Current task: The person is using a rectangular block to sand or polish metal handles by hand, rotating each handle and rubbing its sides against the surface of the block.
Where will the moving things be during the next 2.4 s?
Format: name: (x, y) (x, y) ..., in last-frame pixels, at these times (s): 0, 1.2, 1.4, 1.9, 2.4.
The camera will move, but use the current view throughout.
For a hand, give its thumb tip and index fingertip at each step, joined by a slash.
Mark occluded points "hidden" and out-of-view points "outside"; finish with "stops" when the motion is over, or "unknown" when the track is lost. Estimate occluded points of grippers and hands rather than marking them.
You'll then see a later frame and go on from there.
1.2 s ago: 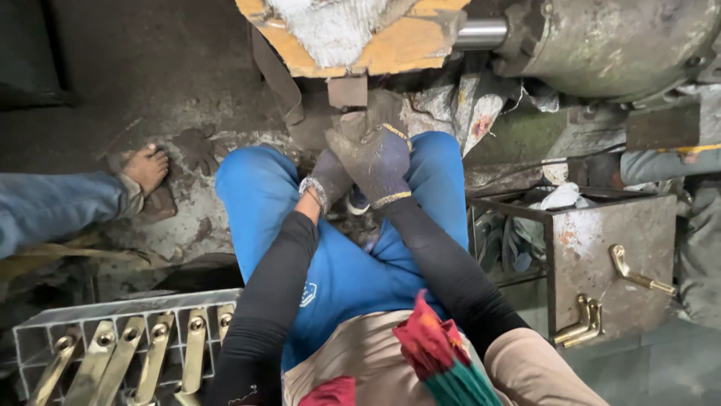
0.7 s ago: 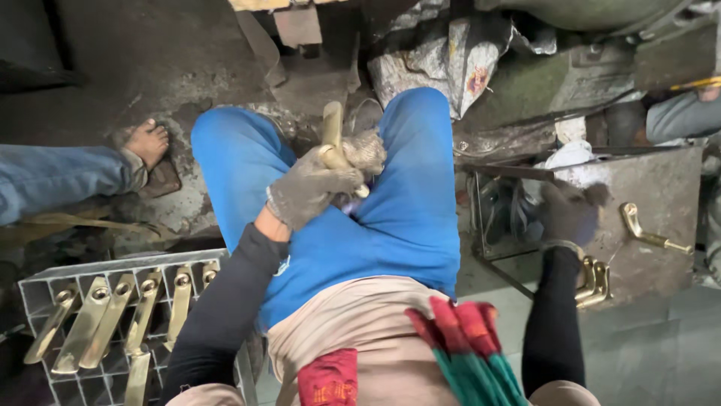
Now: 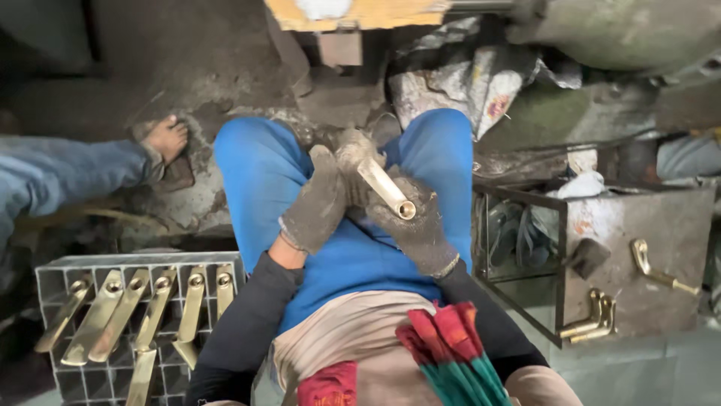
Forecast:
brass lever handle: (384, 187) (363, 137) (361, 130) (372, 206) (367, 144)
left hand: (335, 169)/(360, 175) (352, 113)/(360, 103) (329, 81)/(342, 85) (346, 205)/(353, 181) (360, 160)/(359, 125)
right hand: (373, 203)/(374, 188) (349, 131)/(351, 134) (340, 137)/(338, 131) (343, 217)/(354, 200) (333, 138)/(336, 135)

